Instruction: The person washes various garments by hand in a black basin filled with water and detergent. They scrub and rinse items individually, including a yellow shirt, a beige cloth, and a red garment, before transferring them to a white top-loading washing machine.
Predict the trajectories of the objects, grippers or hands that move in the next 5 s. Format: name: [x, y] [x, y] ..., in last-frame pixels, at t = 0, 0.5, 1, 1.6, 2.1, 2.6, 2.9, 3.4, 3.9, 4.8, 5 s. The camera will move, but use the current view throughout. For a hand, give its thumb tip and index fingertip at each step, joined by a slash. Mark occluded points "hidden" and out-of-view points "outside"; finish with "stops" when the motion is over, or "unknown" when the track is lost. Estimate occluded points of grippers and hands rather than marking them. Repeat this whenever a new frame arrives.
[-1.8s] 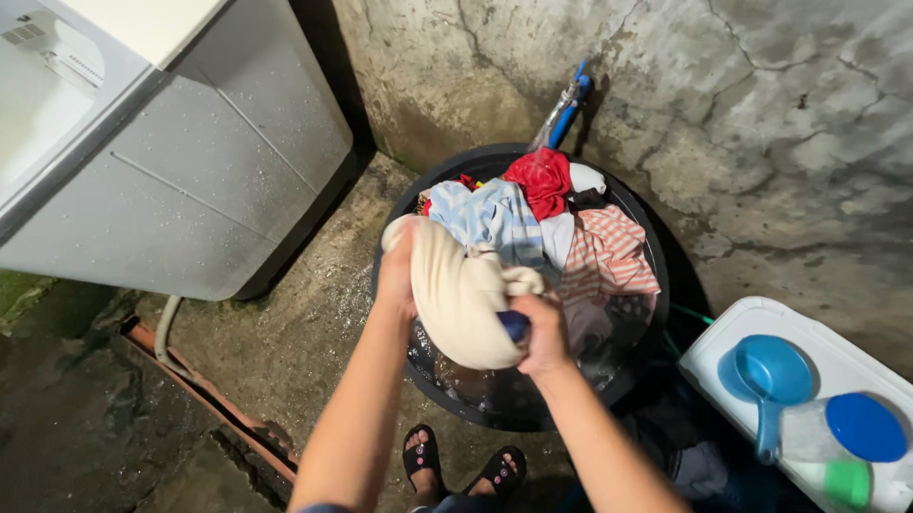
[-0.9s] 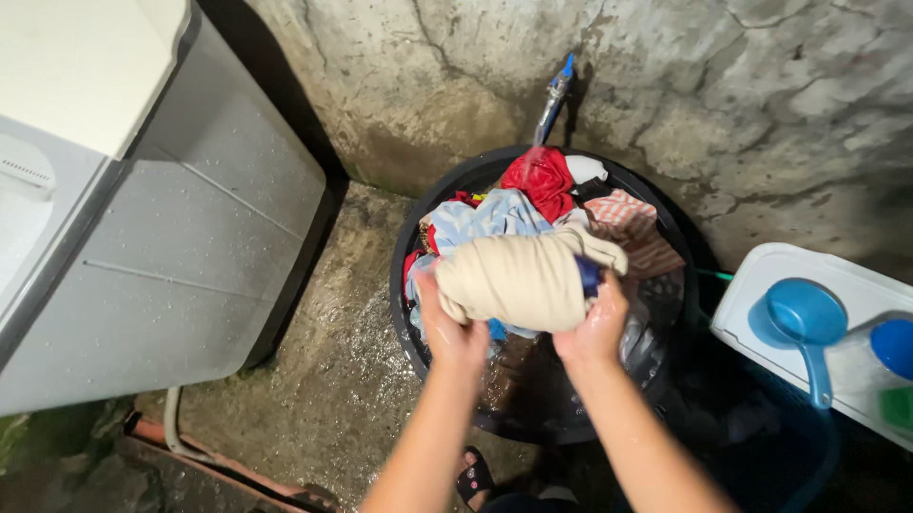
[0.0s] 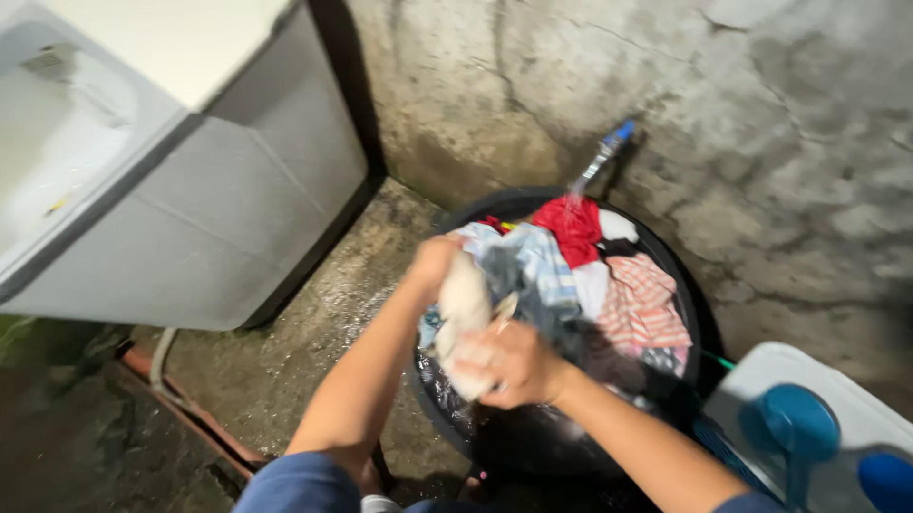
cream garment with navy patch: [464, 316] [161, 228] [50, 208] [73, 223] hidden hidden hidden hidden hidden hidden hidden
teal patterned garment with tan band: hidden hidden hidden hidden hidden [458, 372] [458, 372] [458, 372] [502, 424] [491, 392] [499, 412]
beige leopard-print garment: hidden hidden hidden hidden hidden hidden hidden [608, 439] [590, 443] stops
left hand: [464, 237]/[476, 239] [131, 235]/[144, 211] outside [249, 272]/[245, 245] [486, 393]/[488, 354] [504, 433]/[500, 402] [504, 435]/[499, 402] [504, 436]/[498, 409] [588, 507]/[603, 488] [492, 413]/[473, 400] [449, 419]/[450, 415]
right hand: [477, 380]/[469, 357] [252, 164]/[227, 159] [107, 159]/[111, 157] [362, 204]/[358, 196] [559, 400]/[560, 394] [539, 455]/[566, 406] [543, 426]/[546, 418] [605, 455]/[606, 442] [537, 476]/[534, 447] [521, 434]/[533, 399] [528, 429]/[534, 415]

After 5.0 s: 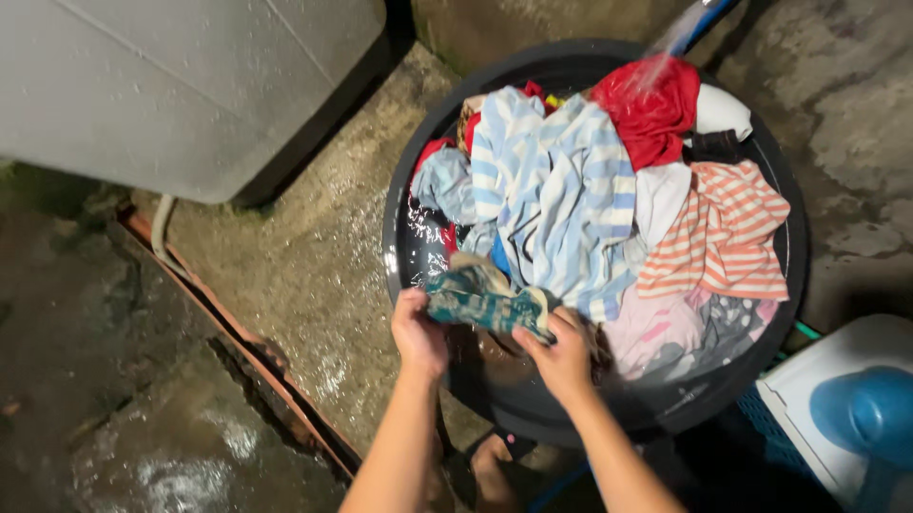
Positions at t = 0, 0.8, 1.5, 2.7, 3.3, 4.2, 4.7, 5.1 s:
teal patterned garment with tan band: [485, 302] [492, 276] [537, 306] [476, 293] [492, 313] [496, 310] [482, 306] [540, 317]
left hand: [418, 292]/[422, 289] [489, 299]/[465, 273] [424, 257]/[424, 264] [491, 341]/[448, 270] [439, 275]/[431, 278] [468, 292]/[480, 304] [471, 325]/[460, 273] [495, 302]/[486, 278]
right hand: [511, 323]/[524, 310] [521, 323]/[549, 284] [625, 309]/[629, 299] [492, 353]/[496, 292] [528, 344]/[557, 334] [509, 280]/[526, 286] [500, 330]/[503, 301] [588, 302]/[591, 270]

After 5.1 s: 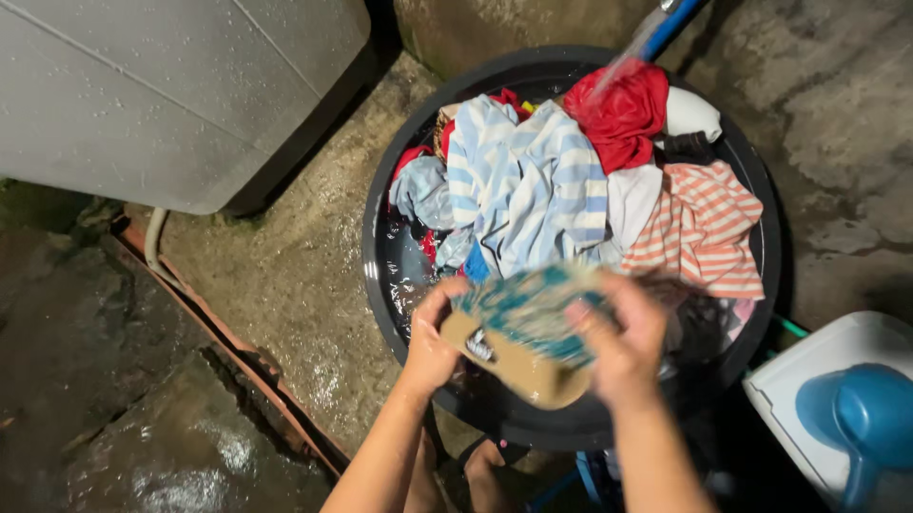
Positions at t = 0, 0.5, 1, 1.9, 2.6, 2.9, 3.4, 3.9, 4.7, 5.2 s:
teal patterned garment with tan band: [528, 328] [502, 336] [441, 269] [241, 214] outside outside hidden hidden hidden hidden
blue and white striped garment: [528, 185] [528, 185] [528, 185] [528, 185] [525, 187] [524, 188] [522, 190] [532, 256] [661, 205] [661, 205]
pale blue garment with black and green trim: [421, 191] [421, 191] [421, 191] [421, 191] [421, 191] [421, 191] [421, 191] [421, 191] [448, 235] [595, 233]
left hand: [483, 315]/[474, 291] [491, 323]/[490, 299] [398, 300]/[395, 166] [299, 190]/[290, 207] outside outside [408, 164]/[408, 93] [440, 302]/[461, 272] [461, 325]/[443, 317] [484, 317]/[465, 259]
right hand: [569, 313]/[572, 282] [542, 296]/[511, 291] [467, 224]/[436, 222] [121, 202]/[139, 190] outside outside [487, 213]/[512, 169] [503, 319]/[496, 302] [506, 286]/[492, 219] [531, 245]/[537, 225]

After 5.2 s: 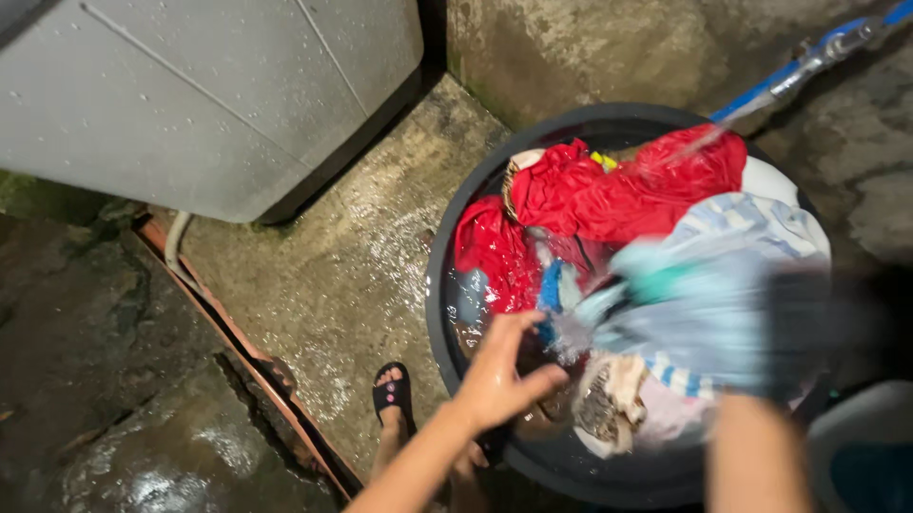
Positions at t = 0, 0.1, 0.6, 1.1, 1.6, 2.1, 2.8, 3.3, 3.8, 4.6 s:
pale blue garment with black and green trim: [692, 306] [814, 251] [853, 270] outside outside hidden hidden hidden hidden hidden
bright blue cloth: [549, 295] [549, 295] [549, 295] [549, 295] [549, 295] [549, 295] [556, 303] [722, 290] [630, 242] [630, 242]
red garment: [495, 254] [495, 254] [495, 254] [495, 254] [495, 254] [495, 254] [495, 254] [510, 258] [603, 293] [546, 262]
left hand: [558, 379]/[537, 315] [526, 367]/[511, 308] [530, 346]/[504, 299] [808, 417]/[777, 319] outside [583, 357]/[589, 317] [534, 347]/[524, 351] [529, 327]/[522, 328] [688, 402]/[703, 390] [433, 236]/[431, 218]
right hand: [601, 302]/[608, 281] [636, 288]/[645, 263] [804, 258]/[832, 225] [907, 414]/outside outside [641, 384]/[631, 365] [558, 323]/[549, 304] [733, 293]/[731, 301] [579, 328]/[579, 281] [649, 243]/[671, 208]

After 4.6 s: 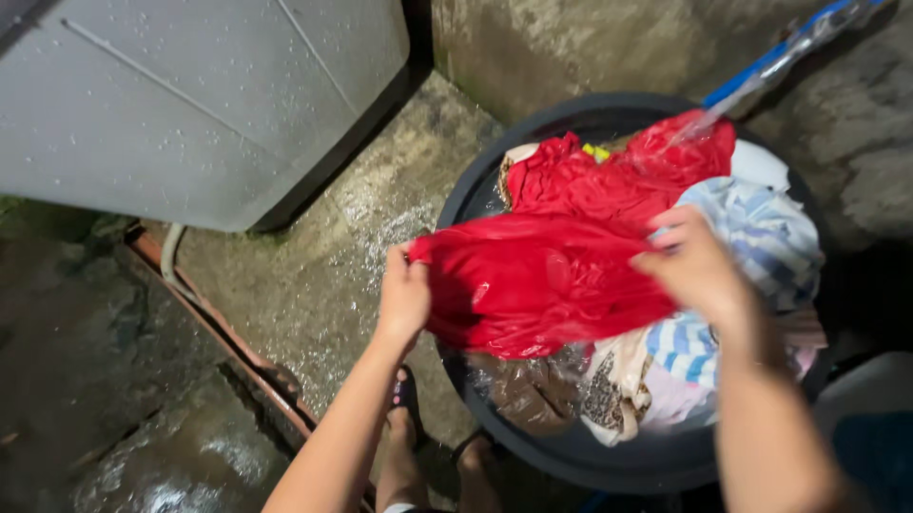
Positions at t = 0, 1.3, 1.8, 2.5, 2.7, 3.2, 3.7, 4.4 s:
red garment: [539, 282] [498, 305] [535, 331] [533, 330] [551, 314] [556, 317] [543, 302] [574, 348]
left hand: [426, 264]/[424, 245] [522, 339]/[514, 321] [563, 348]/[562, 330] [504, 374]/[494, 365] [536, 350]/[508, 311] [522, 246]/[528, 258] [477, 206]/[433, 182] [682, 203]/[612, 227]
right hand: [639, 263]/[659, 227] [530, 335]/[549, 288] [587, 431]/[582, 425] [574, 316]/[557, 311] [585, 293]/[572, 285] [567, 308]/[602, 292] [653, 267]/[646, 268] [610, 299]/[636, 196]

